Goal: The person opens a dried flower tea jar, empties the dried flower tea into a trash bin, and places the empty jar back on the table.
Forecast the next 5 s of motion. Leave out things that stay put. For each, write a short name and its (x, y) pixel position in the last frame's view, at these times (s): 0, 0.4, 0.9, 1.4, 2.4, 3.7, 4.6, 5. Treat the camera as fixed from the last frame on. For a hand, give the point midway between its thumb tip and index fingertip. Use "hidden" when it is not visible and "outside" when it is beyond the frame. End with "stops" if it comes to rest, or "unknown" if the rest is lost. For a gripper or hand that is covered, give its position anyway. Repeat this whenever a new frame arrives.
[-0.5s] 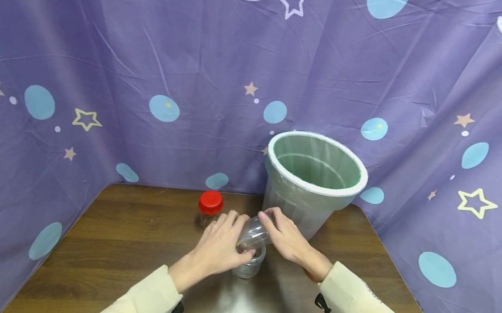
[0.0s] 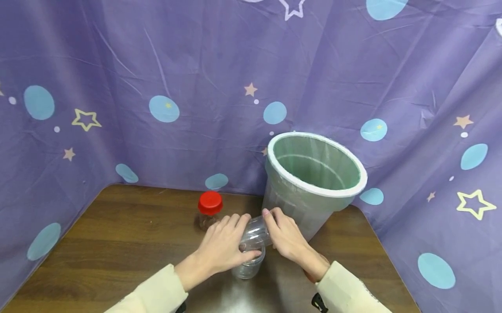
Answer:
clear plastic jar of dried flower tea: (251, 236) (252, 235) (253, 237) (254, 239) (249, 249) (254, 231) (249, 229) (249, 230)
left hand: (249, 235) (251, 235) (252, 237) (252, 240) (255, 248) (251, 232) stops
right hand: (258, 216) (259, 215) (262, 217) (266, 219) (265, 221) (259, 216) (256, 224) (255, 226)

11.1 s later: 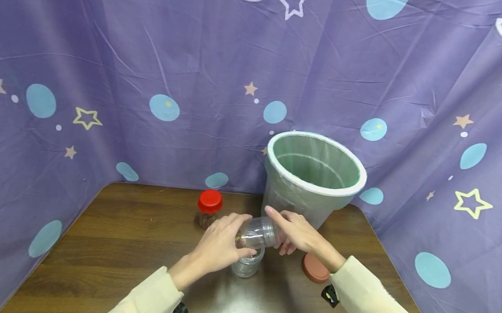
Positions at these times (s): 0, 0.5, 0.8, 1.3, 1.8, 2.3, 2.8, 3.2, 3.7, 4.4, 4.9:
right hand: (264, 218) (259, 221) (258, 224) (258, 226) (259, 216) (257, 218) (262, 225) (260, 219) (261, 223) (263, 222) (268, 221)

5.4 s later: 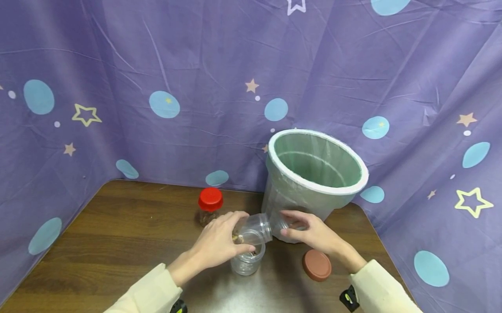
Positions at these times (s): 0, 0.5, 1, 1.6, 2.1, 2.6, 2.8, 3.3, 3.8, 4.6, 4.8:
clear round jar lid: (283, 223) (287, 231) (290, 239) (289, 251) (287, 256) (285, 259) (285, 259) (284, 261) (284, 265) stops
right hand: (276, 222) (278, 229) (279, 238) (279, 249) (277, 253) (275, 256) (274, 256) (272, 259) (270, 263) stops

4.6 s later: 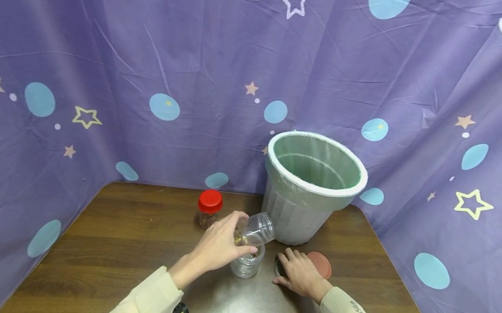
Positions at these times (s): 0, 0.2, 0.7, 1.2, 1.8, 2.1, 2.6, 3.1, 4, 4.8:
clear plastic jar of dried flower tea: (253, 230) (254, 229) (250, 226) (248, 224) (247, 216) (244, 209) (241, 201) (243, 192) (246, 180) (249, 165)
left hand: (246, 233) (246, 232) (243, 230) (241, 227) (240, 219) (237, 212) (235, 202) (236, 194) (241, 181) (244, 164)
right hand: (270, 267) (270, 267) (271, 260) (276, 248) (276, 237) (279, 227) (280, 213) (294, 184) (338, 160) (354, 175)

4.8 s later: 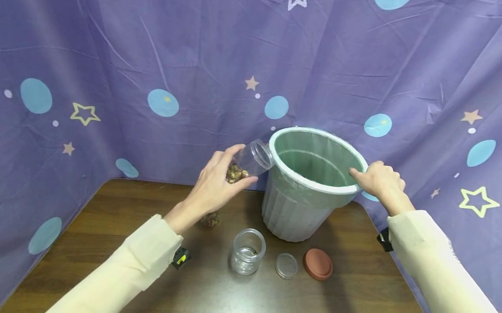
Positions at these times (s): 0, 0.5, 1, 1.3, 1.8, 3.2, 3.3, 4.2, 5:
clear plastic jar of dried flower tea: (249, 163) (248, 155) (255, 150) (258, 146) (266, 150) (282, 146) (283, 146) (288, 148) (290, 148)
left hand: (244, 162) (237, 158) (242, 154) (247, 150) (254, 151) (266, 138) (267, 137) (273, 139) (272, 141)

